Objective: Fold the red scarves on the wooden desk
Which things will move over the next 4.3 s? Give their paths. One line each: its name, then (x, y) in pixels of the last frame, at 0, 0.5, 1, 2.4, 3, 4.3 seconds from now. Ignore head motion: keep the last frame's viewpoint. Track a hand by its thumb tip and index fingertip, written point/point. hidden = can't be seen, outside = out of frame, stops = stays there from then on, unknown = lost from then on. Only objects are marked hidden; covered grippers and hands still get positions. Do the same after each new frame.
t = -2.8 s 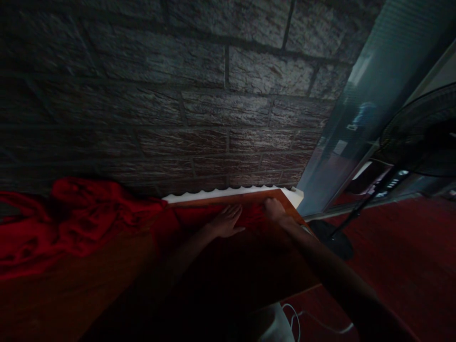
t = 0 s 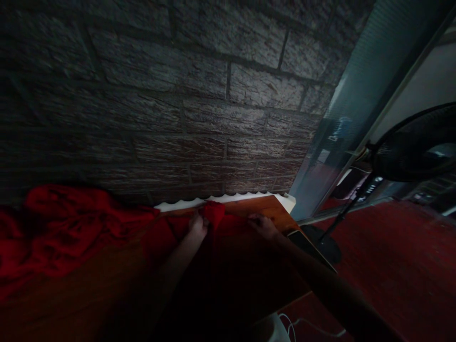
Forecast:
right hand: (249, 222)/(248, 219) (260, 215)/(258, 215) unknown

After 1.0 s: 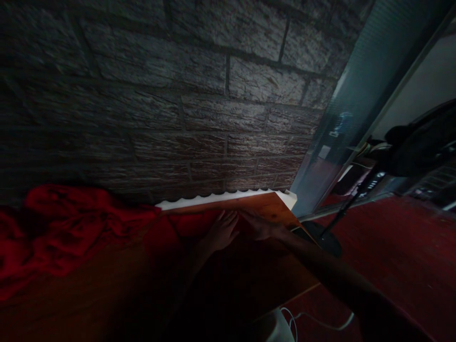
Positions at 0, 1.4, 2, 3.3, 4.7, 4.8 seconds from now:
red fringed scarf: (207, 233) (210, 238) (207, 239) (213, 233) stops
left hand: (239, 231)/(241, 217) (220, 267)/(213, 241) (187, 234)/(185, 220) (200, 215)/(202, 217) (205, 217)/(208, 212) (205, 220)/(208, 211)

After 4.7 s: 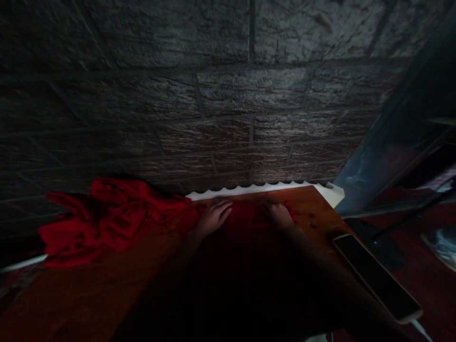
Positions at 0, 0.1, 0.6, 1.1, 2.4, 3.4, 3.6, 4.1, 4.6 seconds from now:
red fringed scarf: (242, 228) (243, 228) (237, 228) (236, 227) (229, 229) (230, 231) (232, 233) (231, 235) (226, 235)
left hand: (230, 210)/(234, 205) (231, 213)/(234, 204) (232, 213)/(235, 204) (232, 212)/(235, 204) (208, 221)/(202, 207) (229, 265)/(219, 231) (244, 284)/(227, 244) (246, 323)/(236, 282) (177, 223)/(182, 217)
right hand: (263, 207)/(259, 206) (263, 218)/(257, 206) (273, 215)/(262, 210) (290, 229)/(273, 213) (233, 219)/(233, 204) (236, 219)/(236, 203) (235, 222)/(237, 204) (236, 225)/(238, 206) (197, 212)/(201, 215)

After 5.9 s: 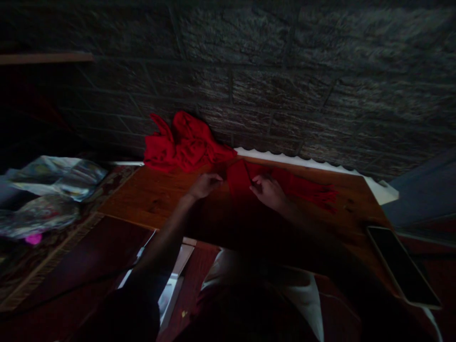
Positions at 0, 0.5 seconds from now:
left hand: (223, 183)/(224, 185) (231, 213)/(240, 211)
right hand: (251, 189)/(251, 184) (242, 205)/(243, 203)

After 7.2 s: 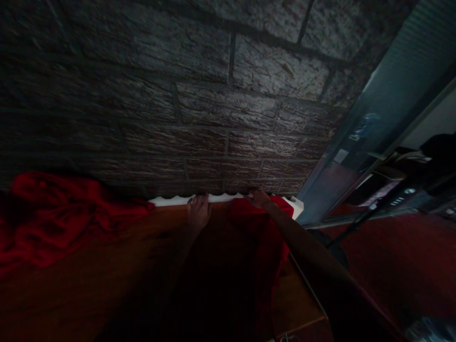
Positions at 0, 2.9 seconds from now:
white scalloped strip: (224, 198) (211, 202)
left hand: (210, 205)/(209, 195) (173, 213)/(173, 199)
right hand: (248, 198)/(249, 195) (216, 208)/(209, 202)

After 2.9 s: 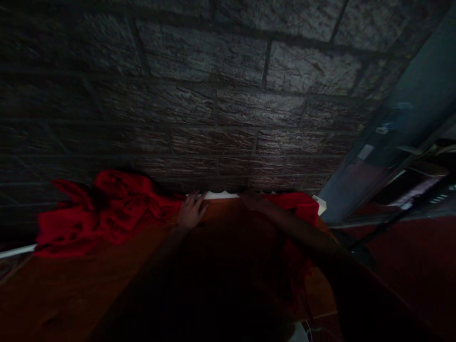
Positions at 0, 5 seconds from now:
left hand: (207, 205)/(206, 193) (209, 221)/(203, 207)
right hand: (243, 202)/(236, 196) (314, 304)/(305, 306)

